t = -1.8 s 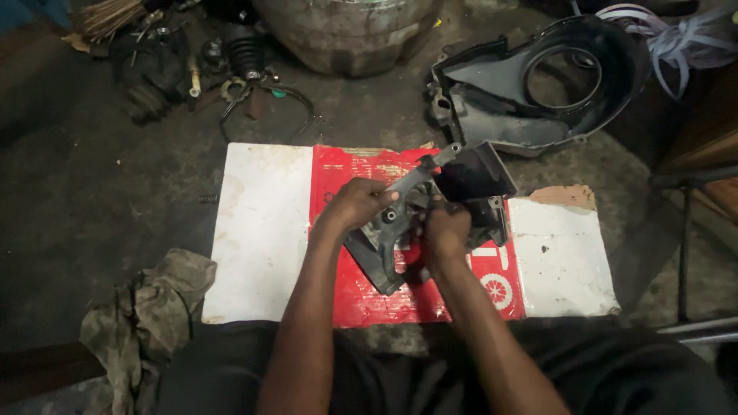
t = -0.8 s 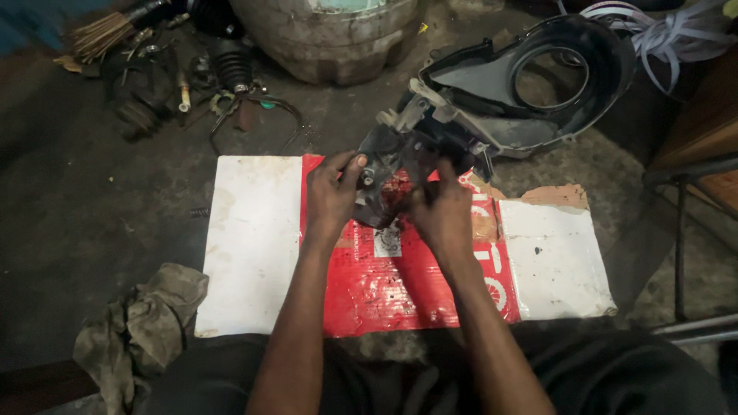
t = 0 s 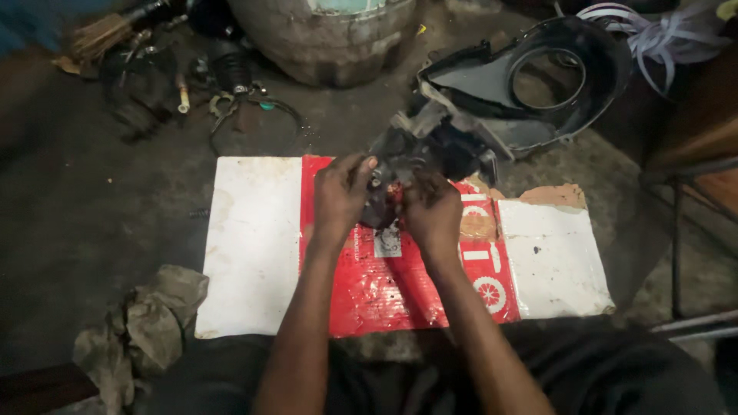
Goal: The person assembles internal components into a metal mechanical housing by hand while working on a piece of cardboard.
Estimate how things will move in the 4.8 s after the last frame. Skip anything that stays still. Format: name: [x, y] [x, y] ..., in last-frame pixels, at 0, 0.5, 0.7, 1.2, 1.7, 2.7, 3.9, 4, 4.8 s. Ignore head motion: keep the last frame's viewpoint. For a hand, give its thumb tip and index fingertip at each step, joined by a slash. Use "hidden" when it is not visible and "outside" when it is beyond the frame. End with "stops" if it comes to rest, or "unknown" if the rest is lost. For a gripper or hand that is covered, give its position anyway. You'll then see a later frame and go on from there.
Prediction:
grey engine shroud housing: [417, 152] [416, 141] [416, 142] [415, 141] [415, 143] [416, 140] [405, 139] stops
left hand: [372, 162]/[365, 157] [366, 158]/[361, 151] [367, 157]/[362, 152] [367, 158]/[362, 152] [368, 161]/[363, 152] [368, 160]/[362, 150] [361, 159]/[355, 157] [359, 159]/[352, 159] [354, 160]/[347, 158]
right hand: [414, 182]/[416, 172] [425, 178]/[425, 171] [421, 179]/[423, 161] [405, 190]/[412, 169] [402, 193]/[406, 167] [400, 190]/[407, 165] [419, 191]/[421, 192] [423, 187]/[426, 187] [434, 181]/[435, 175]

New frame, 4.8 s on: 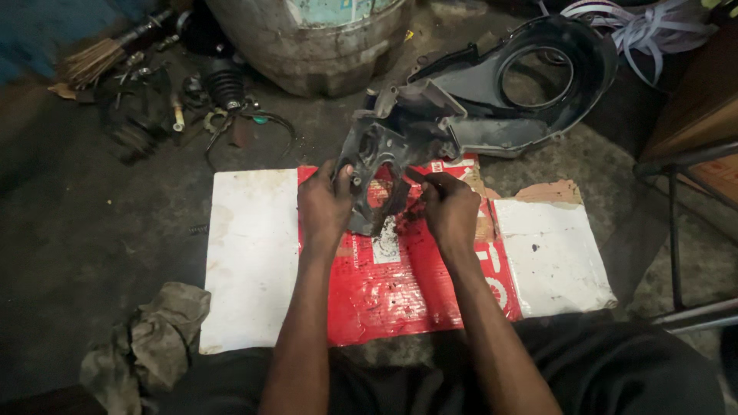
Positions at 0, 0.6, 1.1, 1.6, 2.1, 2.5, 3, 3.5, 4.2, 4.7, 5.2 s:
grey engine shroud housing: [394, 143] [396, 142] [395, 143] [391, 141] [374, 146] [364, 152] [366, 156] [365, 155] [364, 152] [366, 129] [393, 138]
flat metal scraper blade: [419, 179] [417, 179] [405, 190] [404, 194] [418, 206] [414, 216] [400, 223] [405, 227] [432, 189] [414, 183] [433, 174]
left hand: [348, 167]/[341, 166] [350, 167]/[344, 166] [351, 168]/[345, 167] [344, 167]/[338, 171] [333, 171]/[337, 175] [331, 177]/[334, 180] [335, 179]/[336, 182] [333, 181]/[333, 182] [327, 178]/[330, 183] [334, 173]/[341, 169] [346, 177]/[355, 170]
right hand: [428, 183]/[429, 177] [428, 182]/[427, 176] [420, 187]/[417, 183] [413, 199]/[416, 199] [431, 196]/[432, 200] [426, 205]/[430, 214] [408, 220]/[410, 229] [412, 222]/[408, 231] [435, 187]/[441, 180] [417, 183]/[422, 171] [378, 213]/[370, 208]

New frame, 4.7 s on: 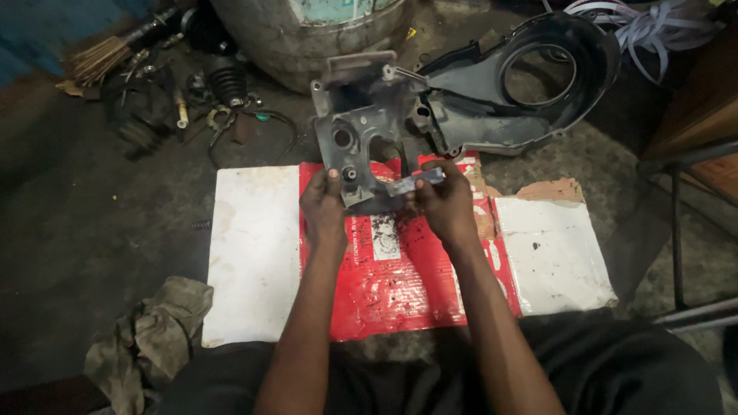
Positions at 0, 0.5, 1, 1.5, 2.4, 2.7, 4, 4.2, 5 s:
grey engine shroud housing: [367, 127] [394, 135] [384, 207] [399, 242] [376, 212] [375, 209] stops
flat metal scraper blade: [415, 181] [433, 171] [457, 159] [455, 190] [429, 226] [425, 234] [428, 232] [414, 227] [405, 225]
left hand: [335, 171]/[342, 167] [347, 175]/[356, 168] [338, 186]/[332, 189] [383, 171]/[366, 152] [357, 194]/[333, 114] [358, 188]/[334, 104] [358, 175]/[334, 100] [364, 171]/[335, 98] [350, 171]/[340, 99]
right hand: [418, 181]/[423, 169] [379, 210]/[371, 205] [466, 163]/[474, 144] [453, 194]/[462, 193] [439, 225]/[447, 226] [429, 231]/[440, 246] [433, 233]/[443, 244] [420, 229]/[432, 237] [401, 222]/[421, 243]

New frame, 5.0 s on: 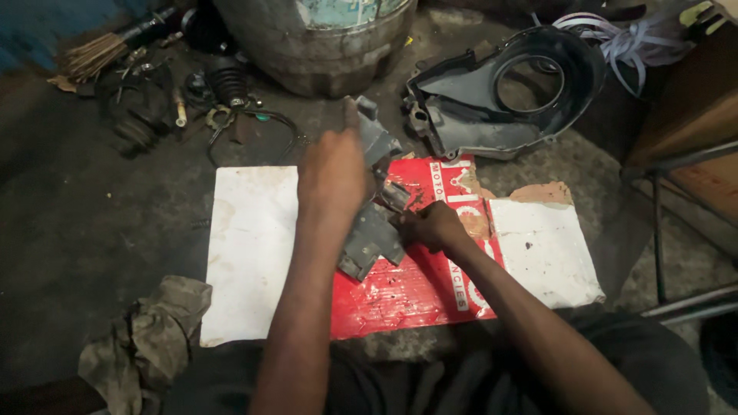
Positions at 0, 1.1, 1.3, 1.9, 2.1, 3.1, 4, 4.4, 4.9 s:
grey engine shroud housing: [374, 198] [374, 192] [372, 196] [371, 196] [370, 195] [372, 195] [371, 197] [373, 191] [393, 189]
left hand: [351, 166]/[343, 97] [357, 170]/[341, 96] [356, 163]/[339, 95] [351, 164]/[338, 95] [351, 174]/[336, 95] [355, 169]/[337, 96] [364, 168]/[336, 97] [359, 174]/[347, 160] [379, 176]/[366, 161]
right hand: [396, 218]/[415, 238] [414, 225]/[413, 236] [411, 224]/[414, 240] [399, 218]/[406, 240] [402, 220]/[404, 239] [401, 223]/[405, 247] [405, 223]/[408, 250] [405, 226]/[417, 252] [415, 223]/[430, 226]

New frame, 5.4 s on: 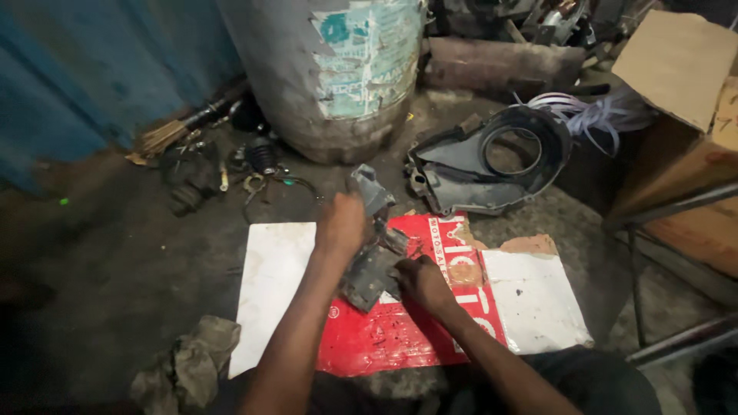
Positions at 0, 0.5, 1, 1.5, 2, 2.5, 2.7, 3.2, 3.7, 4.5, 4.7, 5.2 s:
grey engine shroud housing: [374, 240] [361, 242] [363, 238] [363, 242] [364, 244] [362, 246] [360, 244] [355, 240] [361, 238] [357, 233] [365, 239] [367, 240]
flat metal scraper blade: [397, 273] [387, 263] [383, 261] [379, 266] [377, 258] [374, 255] [378, 262] [375, 257] [376, 255] [374, 251] [375, 246] [382, 248]
left hand: [360, 217]/[356, 213] [360, 229]/[332, 192] [354, 226]/[334, 186] [364, 225]/[333, 190] [369, 221]/[338, 192] [367, 219]/[339, 191] [364, 221]/[334, 191] [360, 218]/[333, 192] [370, 217]/[345, 199] [357, 217]/[349, 204] [358, 213]/[348, 195] [369, 226]/[356, 213]
right hand: [399, 276]/[399, 268] [392, 272]/[384, 265] [388, 261]/[390, 269] [384, 284]/[376, 265] [384, 283]/[375, 258] [375, 276]/[372, 264] [385, 288]/[384, 280] [383, 280]/[379, 270] [384, 280]/[375, 263] [384, 279]/[377, 262] [384, 272]/[375, 251] [385, 269]/[375, 248]

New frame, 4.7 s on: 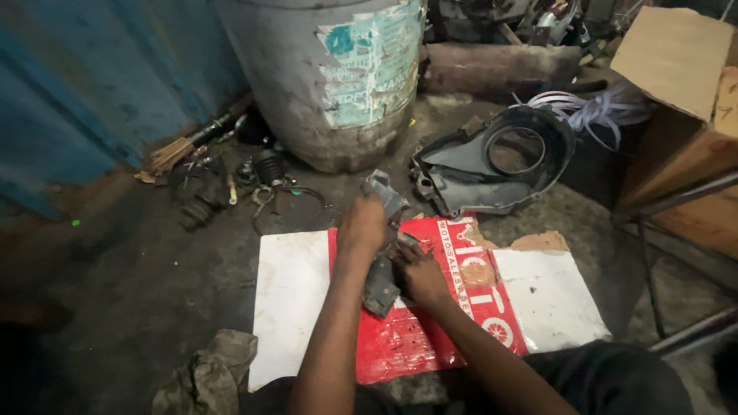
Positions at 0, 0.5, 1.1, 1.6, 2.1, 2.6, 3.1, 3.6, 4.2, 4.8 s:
grey engine shroud housing: [386, 244] [389, 245] [389, 247] [369, 251] [380, 260] [392, 251] [388, 248] stops
flat metal scraper blade: [395, 251] [403, 253] [416, 251] [407, 243] [412, 245] [414, 242] [410, 241] [405, 244] stops
left hand: [379, 219]/[368, 201] [391, 232]/[377, 219] [386, 228]/[363, 207] [354, 237]/[350, 250] [379, 253]/[353, 228] [388, 238]/[369, 225] [381, 237]/[363, 227] [381, 240]/[367, 230] stops
right hand: [405, 277]/[396, 256] [406, 274]/[396, 253] [426, 248]/[428, 252] [417, 246]/[422, 250] [420, 248]/[423, 244] [419, 241]/[426, 239] [418, 237]/[423, 234] [408, 247]/[420, 247] [399, 244]/[410, 245] [402, 242]/[414, 249]

